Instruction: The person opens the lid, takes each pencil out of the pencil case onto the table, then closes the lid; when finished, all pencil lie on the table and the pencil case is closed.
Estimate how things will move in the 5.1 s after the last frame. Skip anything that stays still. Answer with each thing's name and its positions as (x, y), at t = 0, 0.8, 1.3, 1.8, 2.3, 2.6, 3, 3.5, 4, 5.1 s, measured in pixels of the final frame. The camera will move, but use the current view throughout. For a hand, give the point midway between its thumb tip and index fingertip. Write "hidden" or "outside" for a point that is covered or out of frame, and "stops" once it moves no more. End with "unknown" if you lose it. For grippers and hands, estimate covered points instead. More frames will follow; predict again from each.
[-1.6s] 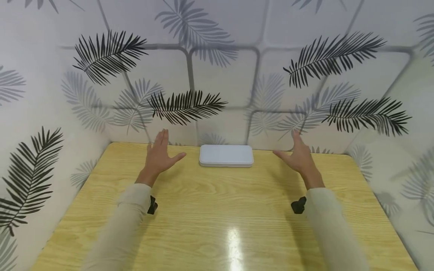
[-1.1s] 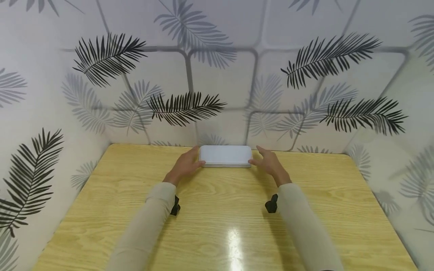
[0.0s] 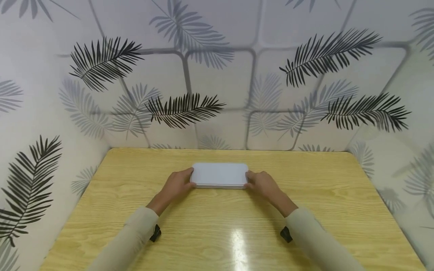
white pencil case with hinged lid: (219, 175) (218, 185) (219, 185) (218, 185) (218, 184) (218, 180) stops
left hand: (198, 172) (197, 180) (199, 181) (199, 180) (199, 177) stops
right hand: (246, 181) (224, 186) (215, 186) (216, 186) (219, 165) (220, 156) (220, 154) (222, 160) (233, 174) (252, 168)

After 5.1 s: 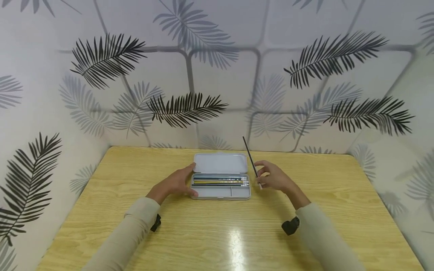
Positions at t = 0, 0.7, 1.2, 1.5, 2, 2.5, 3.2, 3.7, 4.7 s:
black pencil: (252, 163) (273, 177) stops
yellow pencil: hidden hidden hidden hidden hidden (217, 183) (236, 167) (271, 166) (278, 179)
right hand: (254, 169) (270, 180) (272, 179) (252, 171) (235, 177) (231, 179) (243, 169) (268, 167) (275, 176)

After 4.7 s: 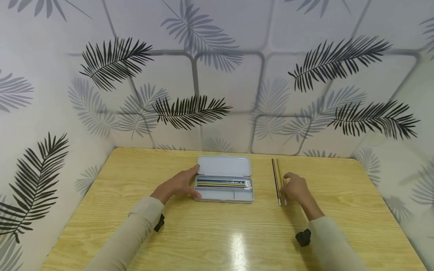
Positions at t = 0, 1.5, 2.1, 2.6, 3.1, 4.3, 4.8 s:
black pencil: hidden (222, 187) (240, 161) (279, 166) (287, 180) stops
right hand: (278, 178) (233, 185) (246, 167) (276, 169) (283, 182) (238, 179) (235, 179)

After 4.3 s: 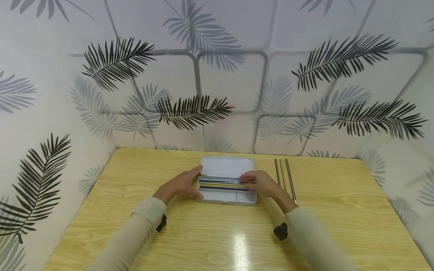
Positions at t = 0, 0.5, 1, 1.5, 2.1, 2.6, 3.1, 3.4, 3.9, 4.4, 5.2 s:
dark striped pencil: hidden (224, 183) (225, 178) (249, 156) (287, 171) (299, 182) stops
dark blue pencil: hidden hidden hidden hidden hidden hidden hidden hidden hidden (225, 187) (230, 171)
right hand: (241, 179) (238, 180) (236, 178) (249, 165) (281, 171) (294, 183) (293, 182) (272, 173) (244, 181) (239, 185) (241, 177)

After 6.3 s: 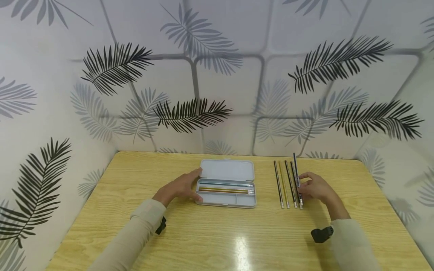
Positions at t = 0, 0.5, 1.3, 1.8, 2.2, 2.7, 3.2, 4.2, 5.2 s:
yellow pencil: (226, 190) (226, 190) (226, 190) (226, 190) (226, 190) (225, 189) (224, 187) (284, 170) (308, 185)
right hand: (293, 180) (298, 187) (265, 173) (241, 180) (236, 185) (235, 185) (235, 183) (281, 170) (303, 184)

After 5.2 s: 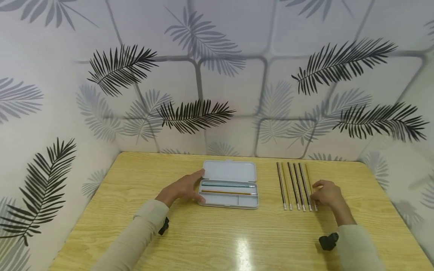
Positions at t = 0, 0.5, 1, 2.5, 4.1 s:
orange-yellow pencil: (228, 193) (228, 193) (228, 193) (261, 173) hidden
right hand: (306, 186) (271, 175) (242, 183) (258, 170) unknown

